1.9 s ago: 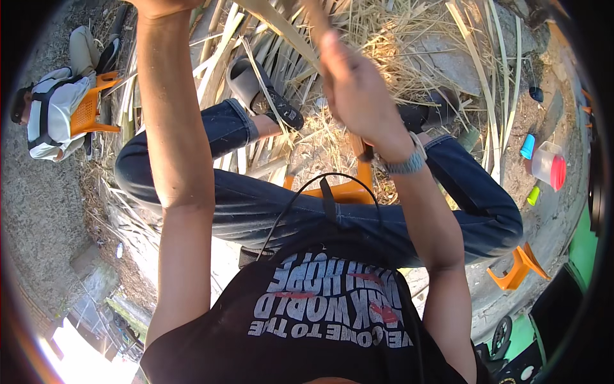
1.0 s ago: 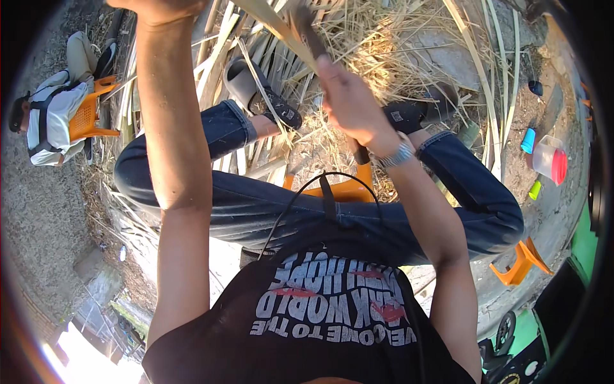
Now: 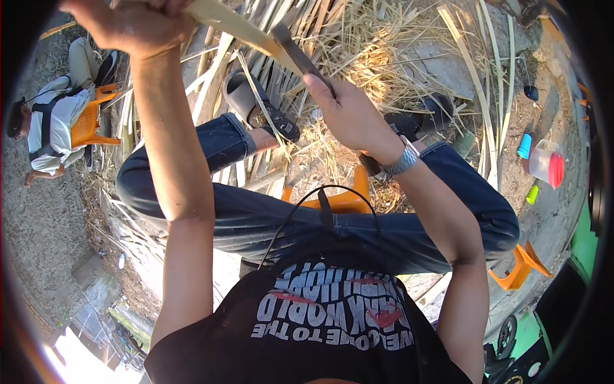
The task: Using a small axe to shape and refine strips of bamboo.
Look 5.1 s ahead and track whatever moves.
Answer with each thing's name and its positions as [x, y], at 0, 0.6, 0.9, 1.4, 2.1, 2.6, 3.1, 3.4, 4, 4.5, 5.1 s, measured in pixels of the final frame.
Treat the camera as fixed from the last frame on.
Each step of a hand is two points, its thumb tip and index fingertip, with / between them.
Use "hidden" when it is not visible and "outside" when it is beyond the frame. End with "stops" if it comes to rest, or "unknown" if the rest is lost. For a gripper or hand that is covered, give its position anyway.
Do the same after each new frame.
small wooden-handled axe: [315, 75] [337, 111] [337, 140] [323, 136] [323, 136] [323, 132] [350, 111] [350, 93] [347, 73] [328, 66] [335, 68]
flat bamboo strip: [221, 17] [202, 30] [205, 22] [195, 26] [207, 25] [198, 24] [184, 30] [209, 25] [217, 39] [224, 51] [239, 50]
right hand: [307, 76]/[325, 99] [334, 110]/[350, 134] [323, 102]/[333, 89] [323, 54]/[322, 47] [308, 49]/[306, 47] [316, 136]/[329, 121] [341, 111]/[349, 117] [350, 80]/[347, 107] [352, 57]/[343, 95] [328, 41]/[330, 79] [341, 32]/[324, 64]

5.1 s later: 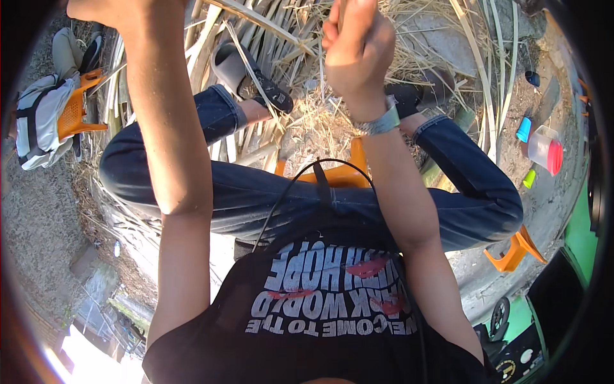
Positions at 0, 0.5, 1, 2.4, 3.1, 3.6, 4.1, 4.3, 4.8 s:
small wooden-handled axe: [351, 19] [347, 44] [321, 58] [305, 2] [293, 21] [321, 39] [344, 28] [304, 48] [289, 35]
flat bamboo strip: [240, 10] outside outside outside [131, 13] [117, 29] [140, 6] [136, 9] [129, 14]
right hand: outside/[331, 27] [343, 54]/[327, 62] [316, 53]/[319, 68] [308, 6]/[311, 33] [293, 17]/[296, 39] [317, 32]/[323, 58] [336, 28]/[345, 52] [294, 70]/[308, 58] [295, 53]/[301, 41]

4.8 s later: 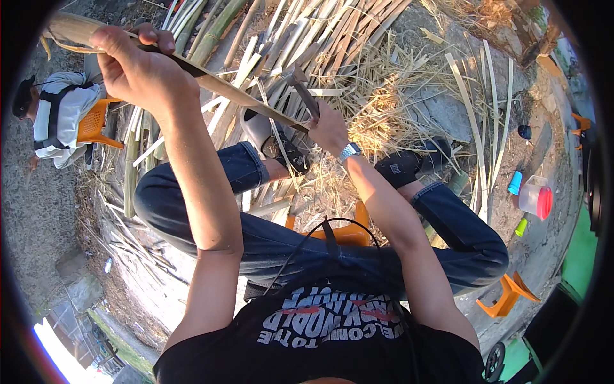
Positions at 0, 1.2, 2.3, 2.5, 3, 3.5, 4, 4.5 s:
small wooden-handled axe: [312, 106] [512, 126] [471, 148] [473, 150] [520, 122] [502, 77] [446, 114] [461, 114]
flat bamboo strip: [197, 73] outside hidden hidden hidden hidden hidden hidden
wide pale bamboo strip: [475, 125] [475, 125] [461, 130] [463, 125] [452, 20] outside [219, 26] [256, 39]
left hand: [98, 37]/[132, 34] [236, 18]/[229, 13] [225, 44]/[221, 35] [284, 41]/[282, 27] [506, 77]/[479, 23] unknown
right hand: [313, 120]/[319, 110] [501, 114]/[495, 121] [466, 155]/[472, 152] [472, 161]/[478, 159] [518, 138]/[531, 129] [530, 108]/[544, 95] [456, 114]/[461, 108] [473, 99]/[478, 102]

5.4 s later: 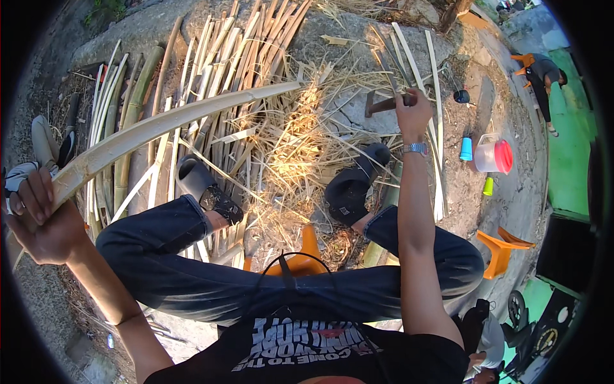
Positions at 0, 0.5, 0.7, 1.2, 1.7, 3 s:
small wooden-handled axe: [386, 105] [369, 120] [358, 122] [330, 110] [325, 120] [372, 171]
wide pale bamboo strip: [139, 132] [132, 146] [114, 170] [73, 154] [105, 124] [234, 83]
left hand: [21, 210]/[31, 218] [22, 211]/[38, 207] unknown
right hand: [396, 91]/[406, 89] [383, 126]/[386, 123] [370, 128]/[378, 124] [315, 111]/[318, 108] [335, 126]/[315, 142] [391, 196]/[331, 206]

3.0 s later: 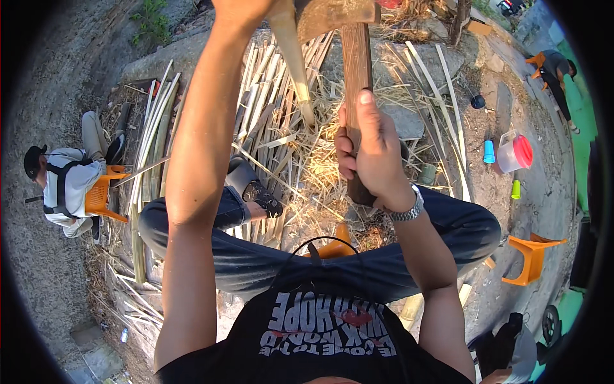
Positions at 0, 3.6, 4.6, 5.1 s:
small wooden-handled axe: [358, 86] [325, 102] [322, 107] [329, 104]
wide pale bamboo strip: [286, 38] [259, 28] outside [234, 4]
right hand: [367, 91]/[342, 124] [324, 106]/[320, 125] [318, 116]/[315, 130] [324, 113]/[316, 127]

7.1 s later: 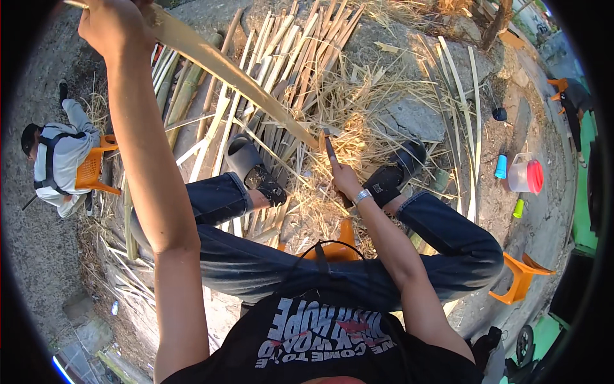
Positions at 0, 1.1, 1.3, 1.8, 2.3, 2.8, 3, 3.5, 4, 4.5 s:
small wooden-handled axe: [334, 161] [320, 159] [332, 169] [326, 159] [340, 138] [335, 129] [335, 111] [323, 131] [356, 113] [322, 128]
wide pale bamboo strip: [201, 53] [211, 52] [208, 52] [178, 60] [151, 89] [137, 64] [159, 49] [242, 40] [221, 43] [225, 38]
right hand: [331, 154]/[332, 176] [329, 160]/[328, 173] [329, 162]/[329, 181] [326, 159]/[331, 174] [339, 134]/[338, 153] [335, 124]/[334, 146] [342, 111]/[335, 138] [331, 123]/[324, 151] [362, 121]/[346, 149] [326, 131]/[322, 155]

